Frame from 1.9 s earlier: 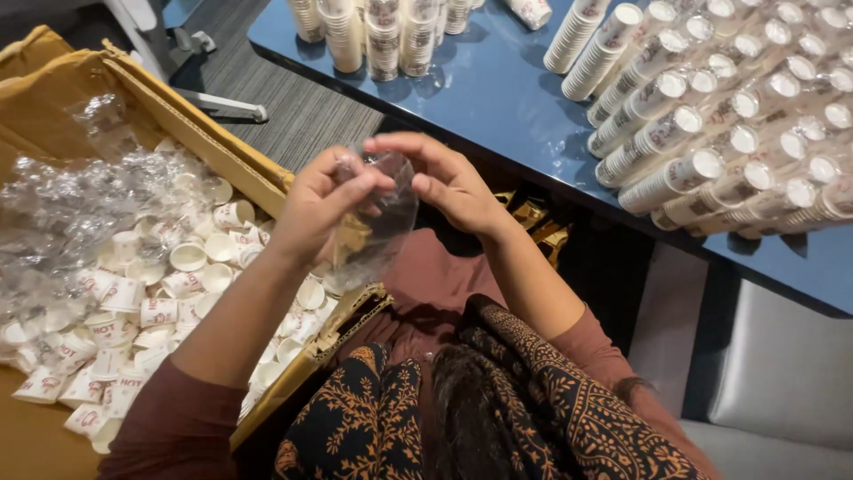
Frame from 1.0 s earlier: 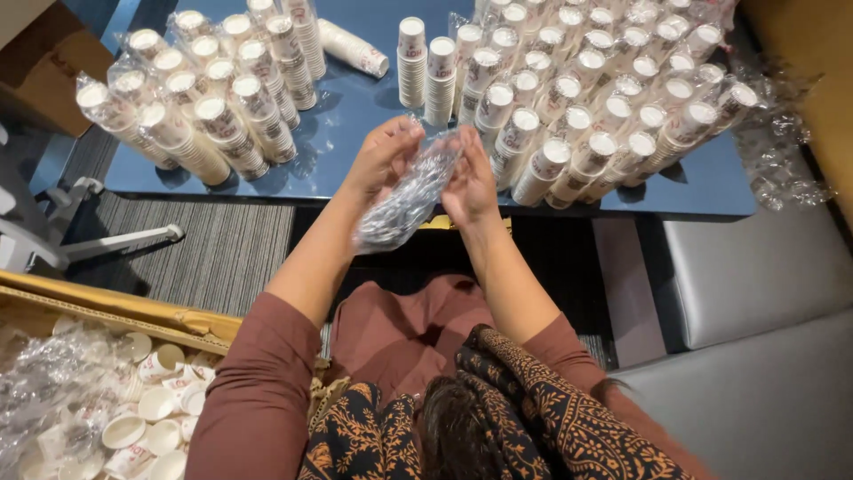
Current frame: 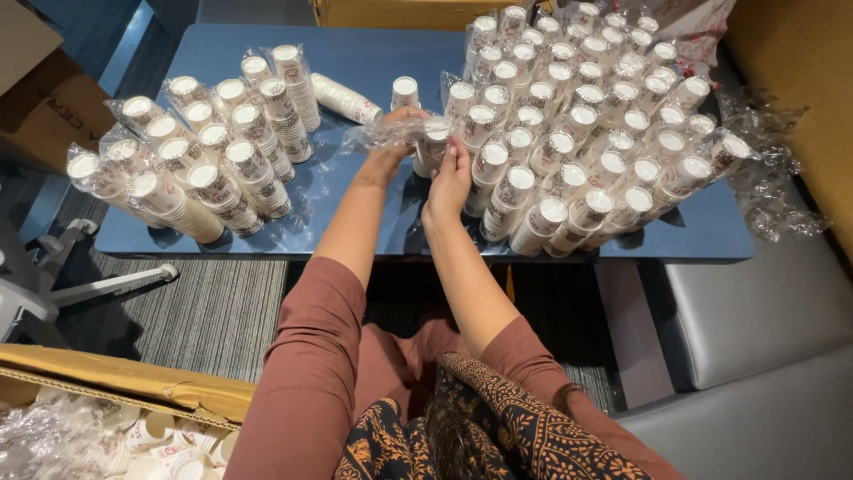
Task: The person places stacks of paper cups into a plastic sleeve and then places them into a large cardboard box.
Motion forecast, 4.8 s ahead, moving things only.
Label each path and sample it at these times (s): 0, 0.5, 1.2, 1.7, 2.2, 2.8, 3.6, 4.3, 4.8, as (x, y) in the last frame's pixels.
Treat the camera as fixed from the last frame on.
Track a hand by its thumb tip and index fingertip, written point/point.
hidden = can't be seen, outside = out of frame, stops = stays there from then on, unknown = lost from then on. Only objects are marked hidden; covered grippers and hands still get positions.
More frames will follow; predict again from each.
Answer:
clear plastic sleeve: (397, 133) (409, 138) (405, 217) (385, 264) (378, 252) (382, 267) (313, 155) stops
stack of white paper cups: (432, 147) (418, 159) (400, 202) (377, 277) (371, 263) (375, 272) (313, 155) stops
clear plastic sleeve: hidden hidden hidden hidden hidden hidden hidden (68, 455) outside
left hand: (426, 119)/(428, 121) (405, 146)/(414, 142) (378, 180)/(377, 184) (382, 204)/(385, 197) (387, 244)/(360, 225) (330, 226)/(345, 233) outside (95, 476)/outside outside/(233, 397)
right hand: (451, 147)/(450, 133) (443, 163)/(439, 153) (422, 175)/(412, 172) (395, 196)/(389, 193) (390, 202)/(385, 200) (331, 286)/(344, 237) (315, 201)/(340, 150) (373, 288)/(375, 264) (222, 472)/(194, 431)

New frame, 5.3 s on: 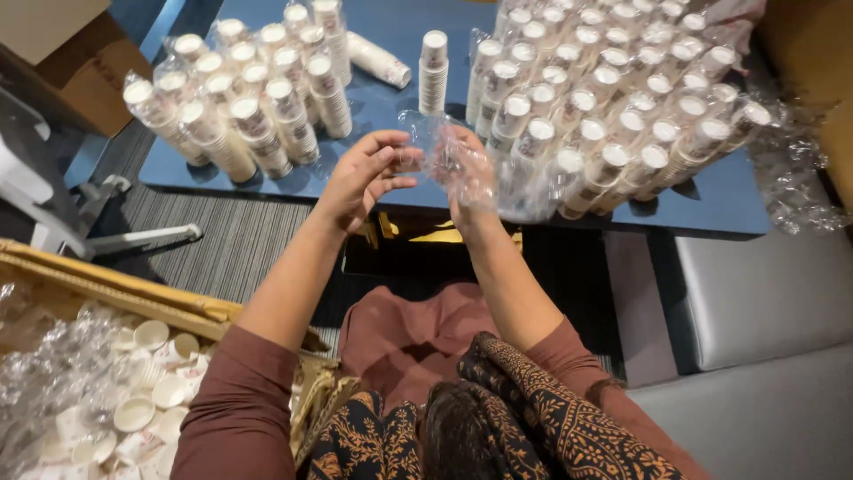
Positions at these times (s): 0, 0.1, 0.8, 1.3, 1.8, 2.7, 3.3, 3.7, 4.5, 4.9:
clear plastic sleeve: (467, 171) (459, 148) (452, 66) (471, 57) (458, 100) (479, 197) (474, 180) (454, 247) (396, 80) (381, 44)
stack of white paper cups: (433, 73) (433, 73) (433, 73) (457, 83) (452, 118) (474, 175) (474, 180) (454, 247) (396, 80) (380, 44)
left hand: (389, 151)/(404, 138) (424, 136)/(437, 126) (441, 36)/(449, 37) (435, 83)/(439, 87) (436, 116)/(439, 128) (441, 122)/(447, 119) (492, 188)/(476, 161) (435, 194)/(434, 183) (319, 356)/(286, 326) (224, 428)/(177, 408)
right hand: (453, 140)/(444, 130) (459, 111)/(455, 108) (485, 51)/(478, 52) (477, 92)/(470, 94) (471, 125)/(466, 125) (486, 126)/(481, 122) (487, 152)/(489, 145) (479, 191)/(465, 166) (388, 111)/(408, 82) (376, 89)/(393, 62)

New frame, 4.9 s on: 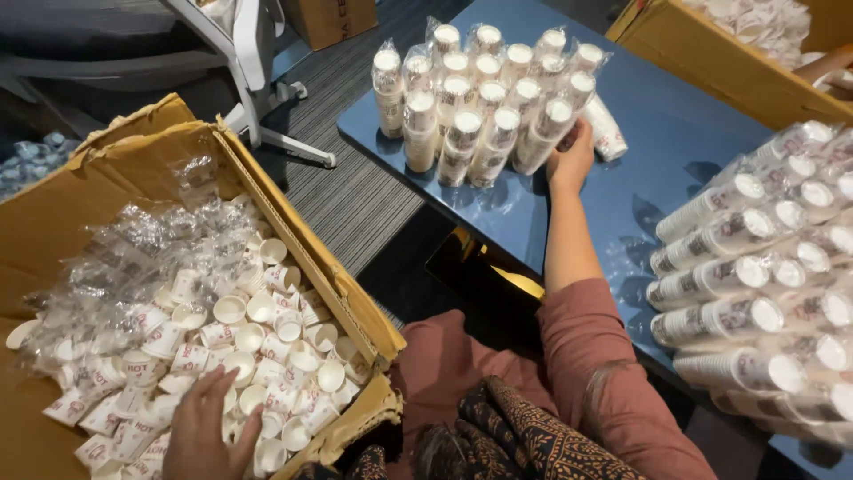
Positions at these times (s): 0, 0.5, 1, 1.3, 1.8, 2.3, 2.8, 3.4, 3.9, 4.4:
clear plastic sleeve: (573, 97) (580, 64) hidden hidden hidden hidden hidden hidden hidden hidden
stack of white paper cups: (573, 97) (580, 64) hidden hidden hidden hidden hidden hidden hidden hidden
short stack of white paper cups with red print: hidden hidden hidden hidden (100, 422) (116, 397) (137, 408) (132, 396) (113, 397) (133, 392)
left hand: (253, 409)/(224, 371) (288, 450)/(274, 388) (169, 446)/(156, 401) (165, 449)/(150, 400) (153, 418)/(92, 372) (152, 399)/(96, 378) (187, 405)/(156, 378) (166, 396)/(129, 383) (157, 394)/(116, 380) (167, 394)/(129, 373)
right hand: (540, 136)/(572, 118) (562, 167)/(582, 146) (237, 370)/(232, 354) (270, 360)/(245, 349) (95, 413)/(68, 381) (243, 381)/(232, 344) (112, 428)/(87, 396) (236, 366)/(207, 342) (136, 377)/(110, 344) (201, 350)/(187, 293)

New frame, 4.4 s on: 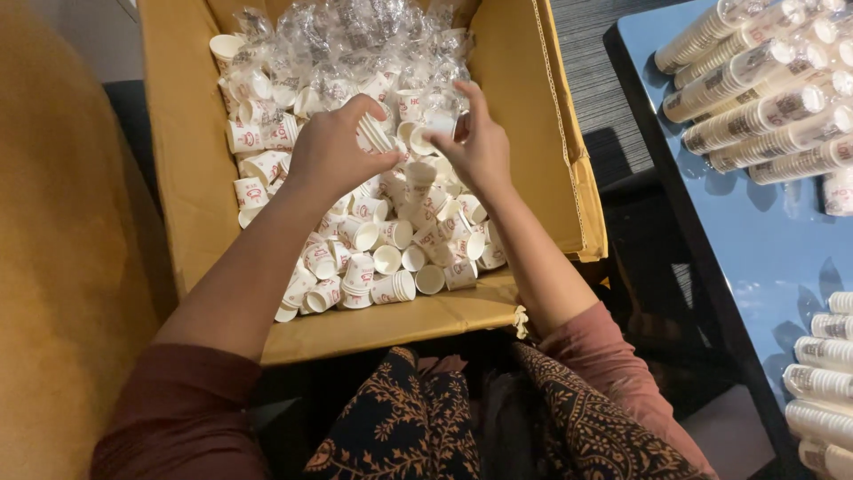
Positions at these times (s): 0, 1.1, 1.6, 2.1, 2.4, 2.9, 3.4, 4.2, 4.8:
short stack of white paper cups with red print: (372, 136) (374, 133) (383, 142) (378, 138) (379, 141) (384, 146) (376, 141) (388, 150) (391, 158)
left hand: (398, 159)/(376, 118) (405, 168)/(385, 111) (416, 163)/(390, 125) (411, 166)/(384, 123) (408, 168)/(385, 122) (411, 168)/(392, 130) (407, 165)/(391, 110) (407, 184)/(409, 119) (408, 185)/(417, 120)
right hand: (423, 143)/(453, 86) (439, 117)/(459, 87) (409, 185)/(420, 166) (432, 172)/(439, 142) (431, 147)/(453, 113) (410, 181)/(410, 160) (403, 147)/(394, 126) (408, 159)/(406, 175) (414, 145)/(402, 158)

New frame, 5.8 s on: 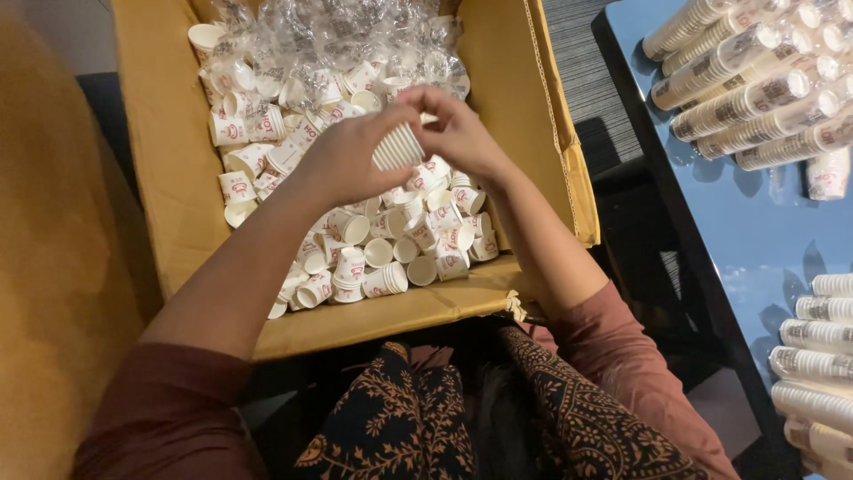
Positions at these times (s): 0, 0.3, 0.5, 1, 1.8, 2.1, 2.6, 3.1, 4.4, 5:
short stack of white paper cups with red print: (395, 148) (386, 135) (377, 127) (386, 128) (381, 138) (384, 138) (386, 144) (397, 156) (390, 147) (397, 144)
left hand: (416, 179)/(422, 118) (411, 158)/(402, 104) (411, 149)/(396, 82) (404, 161)/(399, 95) (408, 164)/(399, 83) (407, 171)/(404, 111) (398, 173)/(399, 104) (404, 195)/(420, 103) (403, 172)/(411, 108) (409, 160)/(403, 108)
right hand: (408, 137)/(405, 117) (422, 163)/(421, 151) (436, 113)/(442, 82) (440, 91)/(453, 60) (452, 106)/(452, 80) (429, 107)/(435, 80) (437, 178)/(420, 167) (415, 130)/(398, 122) (416, 138)/(408, 150) (431, 186)/(425, 156)

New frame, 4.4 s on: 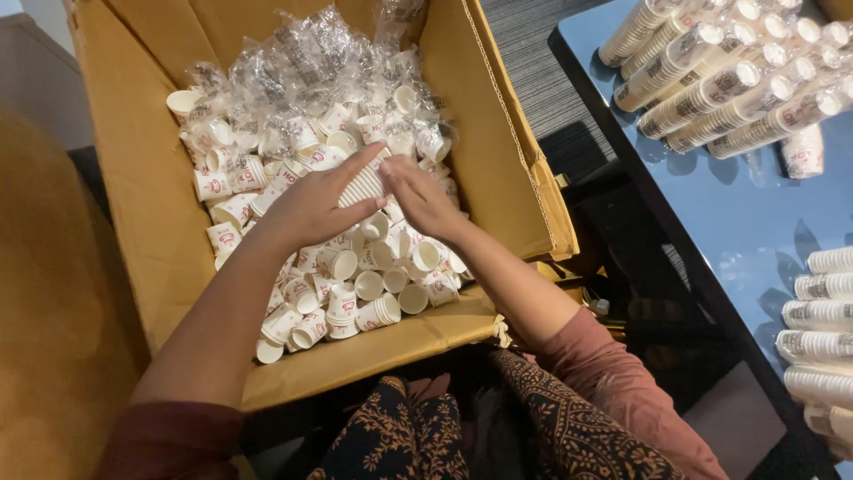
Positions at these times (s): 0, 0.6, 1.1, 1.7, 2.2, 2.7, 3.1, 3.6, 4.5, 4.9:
short stack of white paper cups with red print: (364, 183) (370, 180) (365, 178) (370, 185) (364, 178) (349, 164) (361, 165) (369, 188) (361, 171) (368, 195)
left hand: (379, 205)/(378, 145) (383, 193)/(372, 145) (382, 196)/(369, 147) (386, 203)/(377, 150) (384, 201)/(370, 135) (365, 187)/(349, 126) (376, 188)/(364, 127) (383, 216)/(375, 152) (376, 200)/(368, 131) (382, 221)/(380, 157)
right hand: (387, 171)/(383, 182) (415, 211)/(405, 183) (410, 196)/(413, 138) (413, 160)/(410, 139) (425, 137)/(423, 138) (385, 163)/(391, 172) (398, 214)/(390, 203) (390, 164)/(384, 140) (429, 127)/(444, 101) (386, 171)/(377, 130)

